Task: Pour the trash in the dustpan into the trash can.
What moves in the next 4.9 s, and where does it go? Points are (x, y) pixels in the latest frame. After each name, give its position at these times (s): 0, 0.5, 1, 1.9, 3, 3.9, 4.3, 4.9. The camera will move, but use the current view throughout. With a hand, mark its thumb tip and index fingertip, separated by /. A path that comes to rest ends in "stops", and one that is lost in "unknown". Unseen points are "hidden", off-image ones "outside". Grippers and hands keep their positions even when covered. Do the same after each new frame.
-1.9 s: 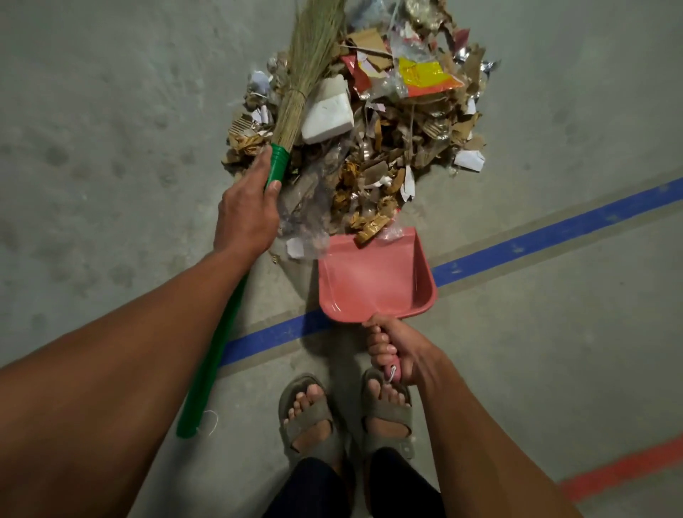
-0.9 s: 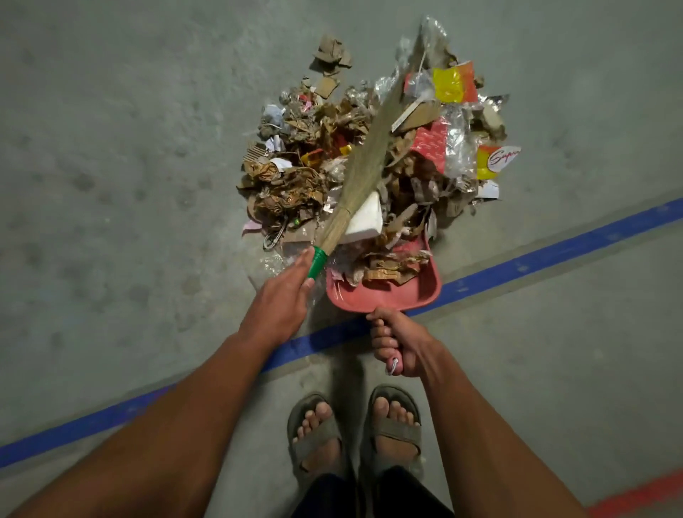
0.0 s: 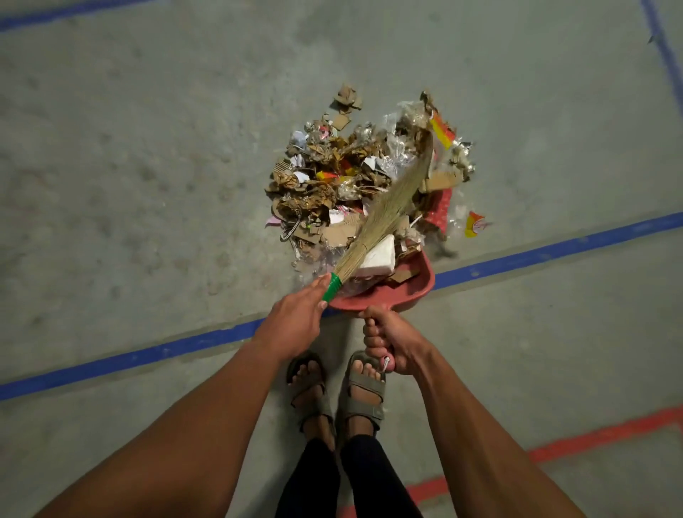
grass broom with green handle: (344, 270) (391, 276) (504, 402) outside outside outside outside outside
pink plastic dustpan: (391, 283) (444, 302) (560, 450) outside outside outside outside outside
pile of cardboard, paper and plastic scraps: (368, 192) (354, 177) stops
white foam block: (377, 256) (438, 267) (588, 421) outside hidden hidden hidden hidden
left hand: (322, 301)/(326, 269) (361, 316)/(372, 273) (450, 433)/(485, 386) outside outside outside outside outside
right hand: (363, 316)/(376, 320) (397, 330)/(419, 345) (479, 452)/(506, 491) outside outside outside outside outside

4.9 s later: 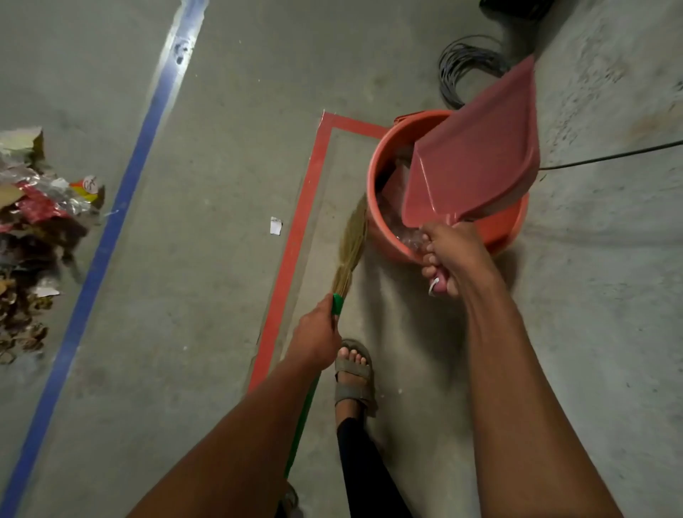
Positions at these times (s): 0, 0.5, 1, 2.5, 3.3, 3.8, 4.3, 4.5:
grass broom with green handle: (340, 288) (190, 320) (124, 307) (68, 282) (5, 332) outside outside outside
pink plastic dustpan: (475, 155) (311, 221) (145, 214) (49, 210) (8, 269) (19, 272) (34, 249) (46, 252)
pile of cardboard, paper and plastic scraps: (34, 240) (34, 240) (34, 240) (34, 240) outside outside outside outside
left hand: (332, 318)/(331, 296) (197, 352)/(194, 338) (125, 340)/(120, 314) (86, 312)/(66, 291) (21, 359)/outside outside outside outside
right hand: (423, 235)/(426, 238) (280, 291)/(284, 302) (135, 292)/(138, 305) (57, 263)/(61, 264) (28, 321)/(29, 322) (42, 315)/(37, 310) (55, 287)/(50, 280) (67, 286)/(61, 279)

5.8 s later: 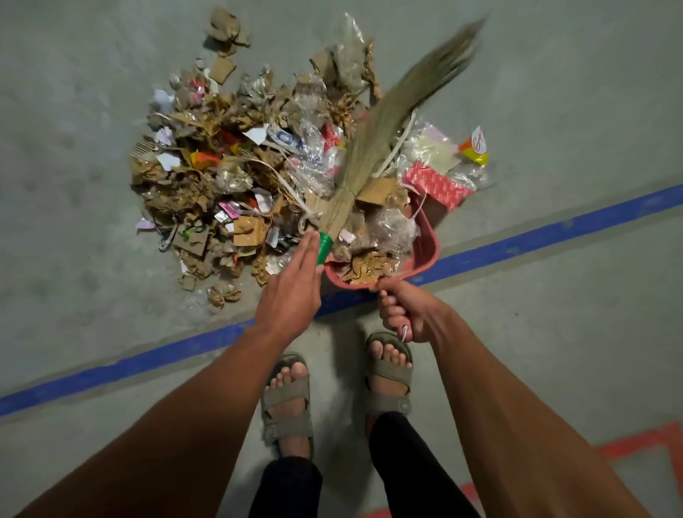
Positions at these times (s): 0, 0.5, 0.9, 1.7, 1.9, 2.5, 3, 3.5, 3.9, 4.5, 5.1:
grass broom with green handle: (330, 229) (337, 271) (326, 310) outside hidden hidden outside outside outside outside outside
pink plastic dustpan: (384, 251) (396, 260) (425, 297) outside hidden hidden outside outside outside outside outside
pile of cardboard, paper and plastic scraps: (277, 171) (272, 175) (257, 166) stops
left hand: (321, 267)/(312, 231) (314, 319)/(319, 274) (296, 383)/(303, 312) outside unknown
right hand: (372, 292)/(389, 292) (368, 308)/(392, 312) (379, 371)/(416, 384) outside unknown

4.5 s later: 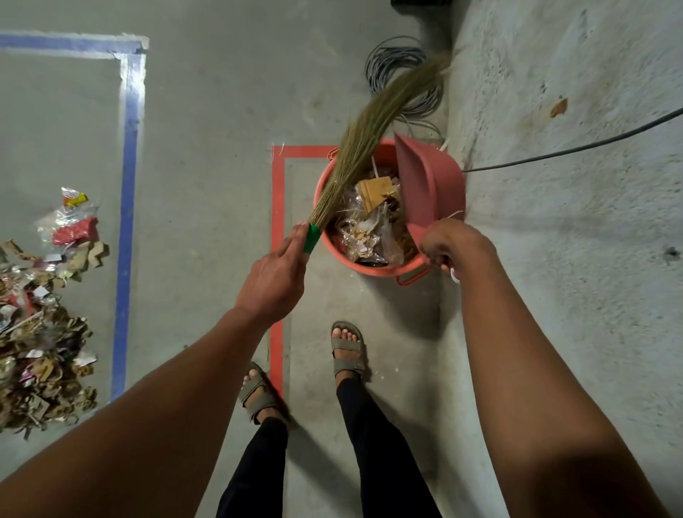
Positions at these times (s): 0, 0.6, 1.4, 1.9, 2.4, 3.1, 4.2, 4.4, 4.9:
grass broom with green handle: (319, 219) (283, 201) (294, 211) (292, 223) (289, 223) (295, 225) (285, 233) (270, 238) (257, 263)
pink plastic dustpan: (430, 190) (376, 208) (409, 211) (390, 219) (398, 208) (379, 216) (402, 215) (382, 212) (368, 214)
left hand: (305, 253)/(304, 218) (278, 229)/(271, 204) (291, 238)/(285, 214) (288, 245)/(284, 224) (286, 248)/(280, 225) (291, 248)/(286, 227) (280, 257)/(276, 236) (264, 262)/(260, 240) (252, 283)/(251, 265)
right hand: (441, 257)/(433, 260) (379, 251)/(382, 256) (413, 248)/(418, 248) (380, 249)/(379, 245) (393, 248)/(406, 252) (372, 239)/(381, 242) (386, 258)/(389, 262) (373, 260)/(375, 263) (361, 261)/(357, 260)

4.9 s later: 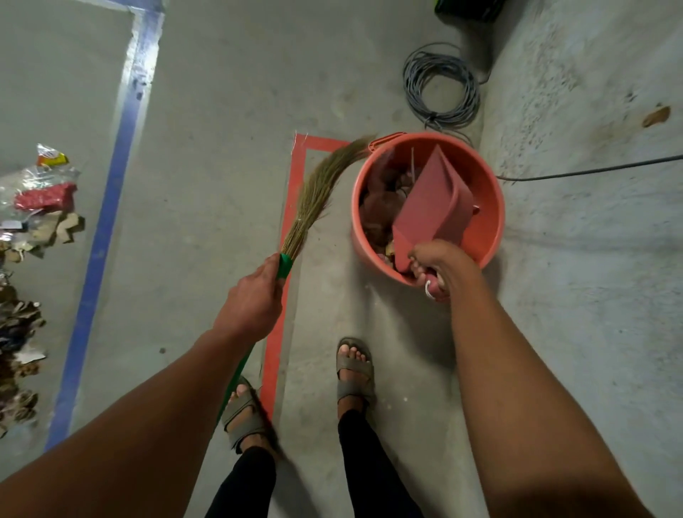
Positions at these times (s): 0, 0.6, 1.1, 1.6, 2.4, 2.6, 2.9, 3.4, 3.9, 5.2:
grass broom with green handle: (289, 250) (220, 227) outside outside outside (47, 254) (18, 294) outside outside outside
pink plastic dustpan: (432, 207) (336, 151) (48, 157) outside outside outside outside outside outside outside
pile of cardboard, paper and plastic scraps: (21, 331) (21, 331) (21, 331) (21, 331) outside outside outside outside outside outside
left hand: (282, 275)/(280, 252) (209, 258)/(211, 227) outside (12, 229)/outside (28, 274)/outside (63, 268)/(50, 260) (55, 307)/(22, 299) outside outside outside
right hand: (412, 264)/(412, 261) (302, 203)/(310, 215) (49, 223)/(54, 233) outside outside outside outside outside outside (6, 464)/(1, 461)

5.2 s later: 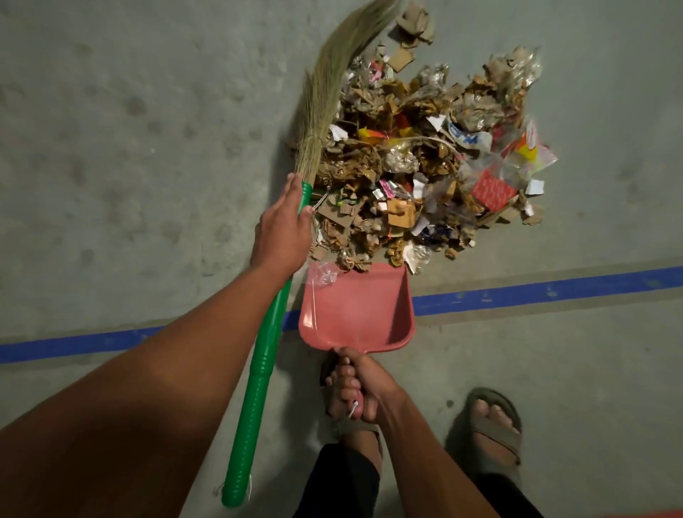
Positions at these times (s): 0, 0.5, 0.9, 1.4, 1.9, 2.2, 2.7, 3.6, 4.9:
grass broom with green handle: (305, 178) (329, 162) (341, 230) (353, 248) (414, 272) (513, 412) hidden hidden hidden
pink plastic dustpan: (357, 308) (362, 255) (372, 241) (387, 239) (473, 264) (603, 410) hidden hidden outside
pile of cardboard, paper and plastic scraps: (422, 160) (415, 150) (415, 164) (413, 168) (423, 178) (416, 160) stops
left hand: (307, 206)/(293, 170) (328, 187)/(320, 155) (338, 259)/(332, 224) (345, 283)/(347, 242) (393, 333)/(400, 255) outside/(480, 389) unknown
right hand: (336, 353)/(350, 363) (337, 286)/(349, 293) (350, 273)/(359, 276) (365, 282)/(378, 286) (424, 332)/(462, 354) (484, 476)/outside unknown

